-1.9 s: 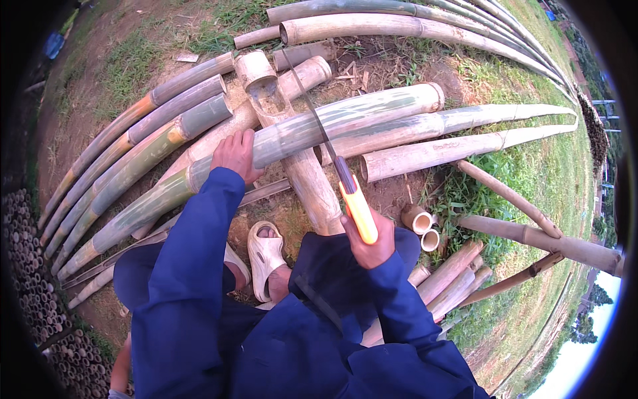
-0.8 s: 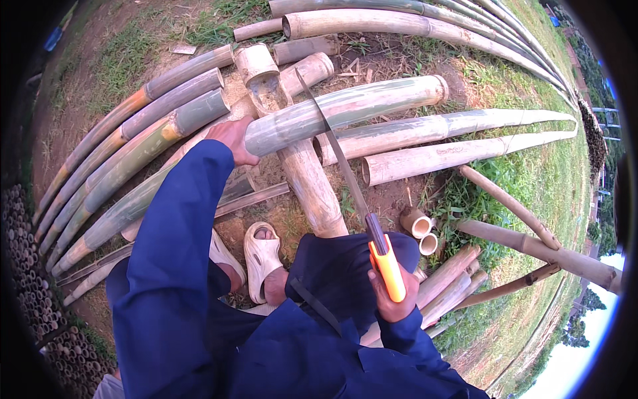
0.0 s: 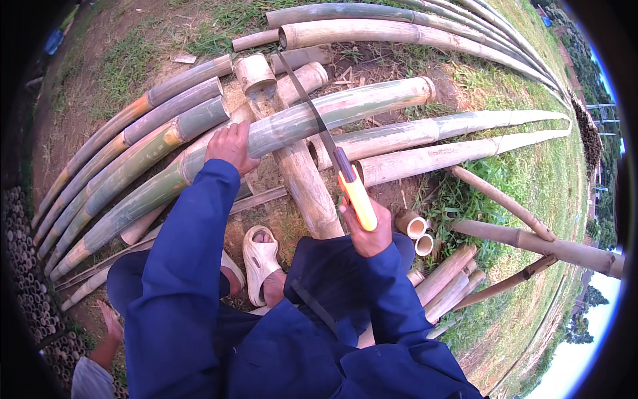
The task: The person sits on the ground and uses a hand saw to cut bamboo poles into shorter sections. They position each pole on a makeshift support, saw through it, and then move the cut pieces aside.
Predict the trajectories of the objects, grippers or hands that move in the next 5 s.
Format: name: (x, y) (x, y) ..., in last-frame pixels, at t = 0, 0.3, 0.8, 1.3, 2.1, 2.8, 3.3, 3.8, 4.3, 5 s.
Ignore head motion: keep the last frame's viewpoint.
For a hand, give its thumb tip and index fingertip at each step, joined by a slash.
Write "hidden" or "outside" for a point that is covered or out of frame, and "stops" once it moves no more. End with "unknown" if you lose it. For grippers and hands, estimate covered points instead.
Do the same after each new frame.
hand saw with orange handle: (331, 148) (347, 177) (337, 162) (336, 160) (351, 190) (330, 144) (324, 125) (324, 131) (323, 120) (340, 161)
green bamboo pole: (187, 168) (186, 168) (184, 169) (182, 166) (173, 174) (175, 170) (174, 168) (172, 169) stops
right hand: (342, 209)/(346, 201) (365, 239)/(365, 230) (355, 225)/(357, 213) (354, 222)/(357, 210) (370, 255)/(373, 236) (345, 200)/(346, 193) (339, 182)/(342, 181) (339, 191)/(342, 187) (335, 182)/(337, 180) (357, 219)/(353, 214)

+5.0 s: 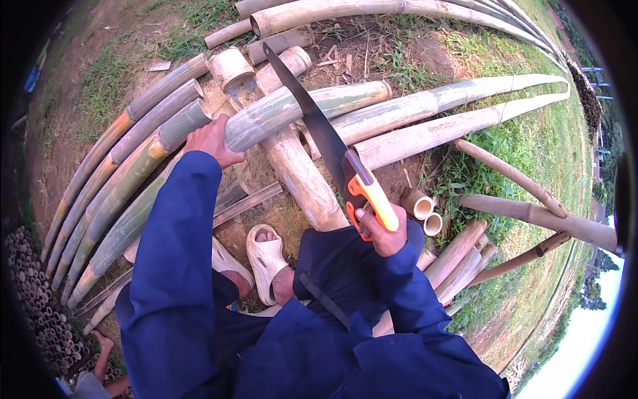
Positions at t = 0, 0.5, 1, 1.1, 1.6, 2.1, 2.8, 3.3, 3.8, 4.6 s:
hand saw with orange handle: (334, 150) (390, 153) (452, 203) (450, 204) (422, 209) (387, 220) (451, 238) (433, 241) (428, 227) (441, 224)
green bamboo pole: (159, 185) (148, 190) (176, 186) (168, 195) (157, 215) (197, 217) (201, 206) (178, 218) (190, 212) (190, 212)
thin bamboo strip: hidden hidden hidden hidden hidden hidden hidden hidden (196, 153) (195, 223)
left hand: (240, 153)/(224, 126) (239, 150)/(226, 118) (249, 164)/(232, 135) (250, 164)/(234, 133) (263, 173)/(242, 145) (277, 201)/(256, 181) (305, 166)/(288, 152) (289, 142)/(284, 139) (194, 147)/(203, 150) (158, 187)/(184, 176)
right hand: (359, 211)/(354, 206) (409, 234)/(411, 244) (443, 277)/(440, 282) (442, 281)/(438, 285) (423, 288)/(425, 293) (421, 302)/(428, 279) (433, 285)/(440, 280) (400, 280)/(404, 280) (381, 269)/(389, 261) (411, 271)/(430, 250)

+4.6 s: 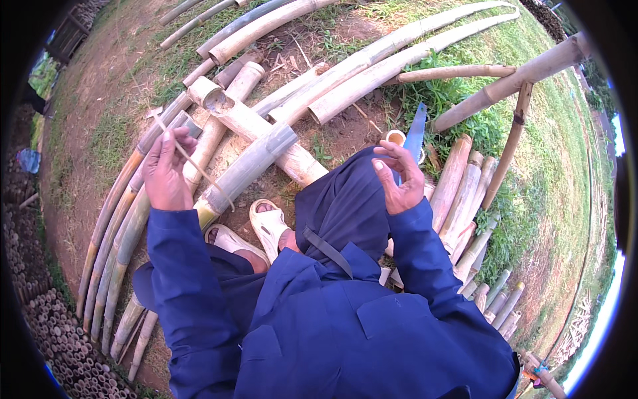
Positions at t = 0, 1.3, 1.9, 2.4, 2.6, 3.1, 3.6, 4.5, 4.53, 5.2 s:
green bamboo pole: (204, 211) (204, 211) (201, 225) (193, 244) (194, 245) (171, 216) (142, 189) stops
short green-streaked bamboo section: (289, 90) (289, 90) (289, 90) (289, 90) (289, 90) (289, 90) (290, 90) (291, 91) (291, 92) (267, 58)
left hand: (165, 134)/(180, 128) (123, 265)/(120, 256) (163, 283)/(185, 279) (166, 262)/(175, 255) (171, 261)/(180, 255) (126, 248)/(137, 242) (147, 268)/(143, 275) (156, 276)/(139, 270) stops
right hand: (376, 164)/(385, 141) (310, 138)/(317, 120) (306, 107)/(319, 108) (318, 116)/(323, 122) (335, 123)/(338, 129) (274, 105)/(283, 110) (174, 70)/(180, 71) (281, 111)/(273, 94) (281, 113)/(272, 95) (279, 71)/(275, 50)

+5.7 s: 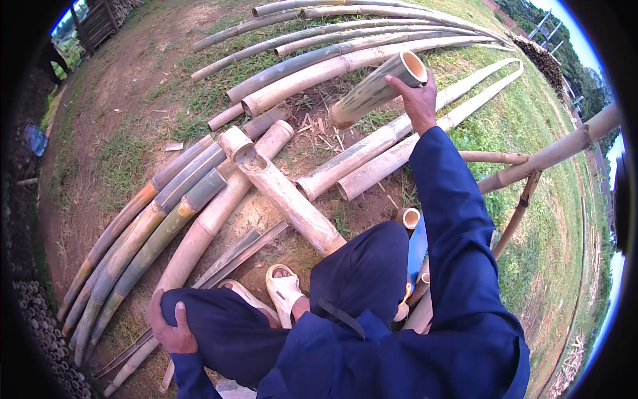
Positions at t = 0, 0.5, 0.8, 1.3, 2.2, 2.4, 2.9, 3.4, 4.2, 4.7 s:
short green-streaked bamboo section: (377, 90) (521, 278) (503, 325) (466, 334) (464, 317) stops
left hand: (177, 305)/(161, 292) (166, 252)/(167, 250) (189, 233)/(188, 222) (201, 252)/(196, 238) (193, 256)/(185, 241) (194, 254)/(186, 240) (196, 255)/(188, 241) (205, 259)/(194, 244) (231, 141)/(221, 126) (273, 112)/(257, 93)
right hand: (388, 77)/(408, 66) (526, 258)/(548, 239) (510, 313)/(528, 304) (475, 307)/(492, 299) (364, 251)/(384, 224) (364, 252)/(385, 225) (364, 251)/(384, 224) (369, 250)/(386, 226) (294, 227)/(313, 202) (291, 235)/(313, 206)

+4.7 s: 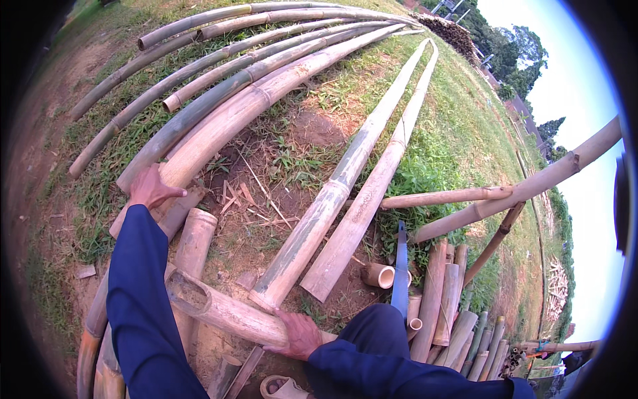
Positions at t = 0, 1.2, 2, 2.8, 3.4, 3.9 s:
long thick pale bamboo pole: (261, 97) (290, 118) (340, 132) (380, 131) (389, 146) (410, 144)
left hand: (183, 194)/(156, 168) (213, 228)/(203, 215) (265, 261)/(254, 258) (329, 280)/(313, 257) (360, 298)/(334, 274) (381, 310)/(353, 281)
right hand: (267, 348)/(277, 308) (258, 346)/(267, 308) (258, 344)/(266, 306) (268, 332)/(275, 305) (375, 245)/(331, 236) (376, 246)/(350, 238)

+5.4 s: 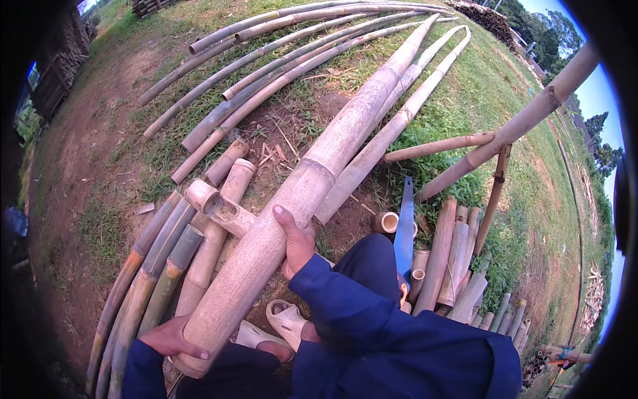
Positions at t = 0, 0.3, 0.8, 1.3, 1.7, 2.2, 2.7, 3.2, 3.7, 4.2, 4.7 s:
long thick pale bamboo pole: (319, 168) (299, 172) (302, 171) (297, 165) (210, 238) (250, 179) (255, 128) (283, 115) (308, 133) (236, 226) (240, 196)
left hand: (213, 353)/(215, 312) (231, 298)/(194, 249) (255, 258)/(234, 231) (242, 274)/(218, 245) (170, 333)/(149, 299) (179, 301)/(162, 280) (215, 201)/(189, 183) (216, 218)/(199, 192) (235, 244)/(213, 214) (196, 312)/(178, 286) (200, 286)/(177, 268)
right hand: (280, 205)/(290, 198) (251, 205)/(266, 198) (353, 119)/(343, 131) (345, 102)/(330, 109) (259, 163)/(250, 167) (333, 140)/(330, 137) (298, 166)/(300, 159) (293, 154)/(296, 162) (303, 125)/(294, 131) (241, 200)/(243, 204) (299, 150)/(311, 150)

